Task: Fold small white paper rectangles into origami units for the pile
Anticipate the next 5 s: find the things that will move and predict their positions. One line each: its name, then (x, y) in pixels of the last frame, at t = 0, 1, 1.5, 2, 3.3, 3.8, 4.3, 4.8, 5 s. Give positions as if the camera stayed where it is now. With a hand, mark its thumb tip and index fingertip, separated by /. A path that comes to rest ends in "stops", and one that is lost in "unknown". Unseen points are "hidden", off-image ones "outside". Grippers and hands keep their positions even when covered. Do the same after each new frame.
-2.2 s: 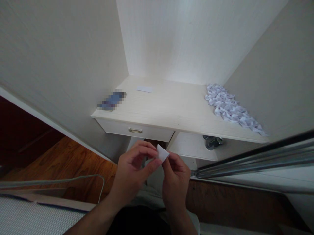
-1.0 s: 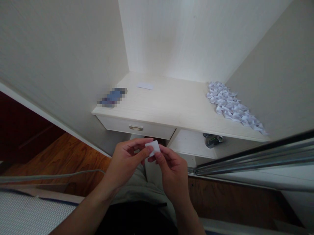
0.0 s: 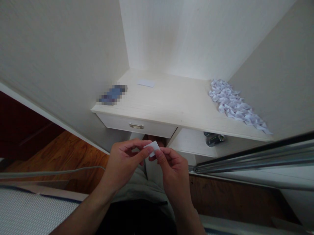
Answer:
small folded white paper: (153, 148) (158, 145) (155, 142) (149, 131) (171, 87) (171, 86) (171, 85) (171, 85) (172, 83)
left hand: (154, 147)/(153, 144) (151, 145)/(155, 147) (153, 139)/(154, 149) (151, 129)/(153, 131) (173, 82)/(172, 89) (174, 83)/(171, 90) (173, 86)/(171, 90) (173, 87)/(172, 84) (173, 86)/(172, 82)
right hand: (155, 149)/(151, 153) (155, 147)/(152, 151) (151, 145)/(146, 149) (148, 135)/(145, 141) (168, 87)/(172, 94) (168, 85)/(172, 94) (170, 85)/(172, 90) (172, 84)/(175, 84) (171, 86)/(172, 83)

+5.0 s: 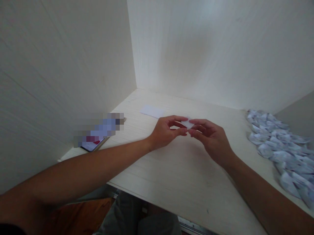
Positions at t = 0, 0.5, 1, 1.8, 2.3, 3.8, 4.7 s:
left hand: (190, 131)/(188, 121) (190, 131)/(188, 121) (189, 131)/(188, 124) (190, 128)/(185, 122) (189, 124)/(185, 121) (195, 128)/(185, 125) (195, 129)/(186, 125)
right hand: (187, 130)/(189, 123) (187, 130)/(188, 124) (187, 129)/(188, 126) (190, 127)/(191, 126) (192, 127)/(193, 126) (189, 125)/(195, 122) (186, 129)/(190, 125)

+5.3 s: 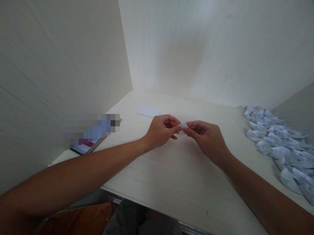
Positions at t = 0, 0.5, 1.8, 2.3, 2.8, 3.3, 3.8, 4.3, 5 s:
left hand: (186, 128)/(180, 125) (185, 128)/(179, 126) (187, 131)/(185, 122) (188, 126)/(186, 124) (191, 127)/(185, 125) (192, 130)/(185, 125) (189, 129)/(184, 128) (187, 131)/(186, 124) (184, 121)/(183, 120)
right hand: (180, 130)/(183, 127) (181, 126)/(192, 128) (186, 125)/(186, 124) (186, 123)/(188, 127) (185, 124)/(185, 127) (184, 125)/(185, 128) (185, 127)/(185, 130) (187, 127)/(189, 129) (187, 126)/(186, 124)

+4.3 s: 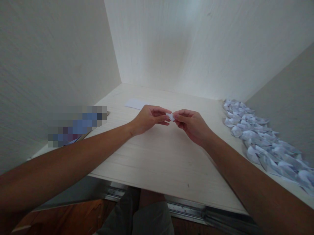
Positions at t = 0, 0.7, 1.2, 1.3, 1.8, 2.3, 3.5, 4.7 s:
left hand: (172, 118)/(171, 113) (170, 110)/(169, 109) (170, 110)/(168, 110) (170, 110)/(169, 110) (169, 112)/(170, 110) (168, 115)/(168, 111) (167, 122)/(167, 117) (172, 123)/(169, 117)
right hand: (172, 114)/(174, 117) (171, 113)/(171, 112) (171, 112)/(172, 111) (171, 112)/(172, 110) (172, 113)/(172, 111) (170, 116)/(171, 113) (167, 122)/(168, 119) (164, 120)/(168, 120)

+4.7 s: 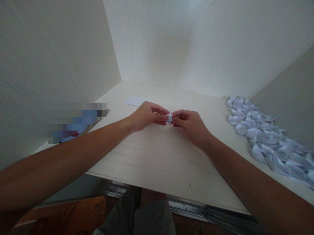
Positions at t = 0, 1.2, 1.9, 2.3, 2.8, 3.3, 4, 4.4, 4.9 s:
small folded white paper: (169, 118) (170, 118) (171, 116) (171, 113) (170, 115) (169, 114) stops
left hand: (173, 120)/(170, 115) (176, 120)/(171, 116) (174, 115)/(171, 114) (172, 113)/(171, 113) (170, 115)/(169, 111) (167, 115)/(168, 110) (167, 110)/(168, 108) (168, 108)/(169, 109) (169, 111)/(170, 109)
right hand: (165, 117)/(169, 117) (165, 114)/(169, 117) (172, 113)/(170, 113) (171, 113)/(170, 113) (171, 116)/(171, 113) (169, 116)/(168, 115) (167, 110)/(166, 113) (167, 110)/(166, 114) (170, 110)/(168, 113)

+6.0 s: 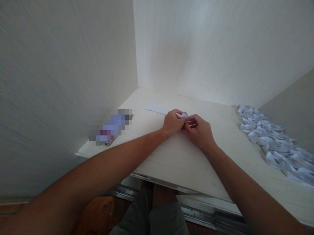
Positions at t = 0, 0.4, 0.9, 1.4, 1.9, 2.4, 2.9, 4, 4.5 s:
small folded white paper: (184, 116) (187, 123) (187, 126) (187, 123) (186, 122) (185, 124) (187, 121) stops
left hand: (185, 118)/(184, 116) (187, 121)/(188, 118) (184, 127)/(182, 127) (184, 125)/(182, 125) (184, 124)/(182, 124) (182, 125)/(181, 126) (183, 122)/(183, 123) (187, 123)/(186, 120) (187, 124)/(184, 123)
right hand: (184, 122)/(185, 121) (191, 124)/(189, 126) (191, 126)/(190, 128) (188, 126)/(189, 126) (190, 124)/(188, 126) (187, 127)/(188, 128) (190, 123)/(189, 124) (193, 123)/(188, 126) (193, 123)/(187, 125)

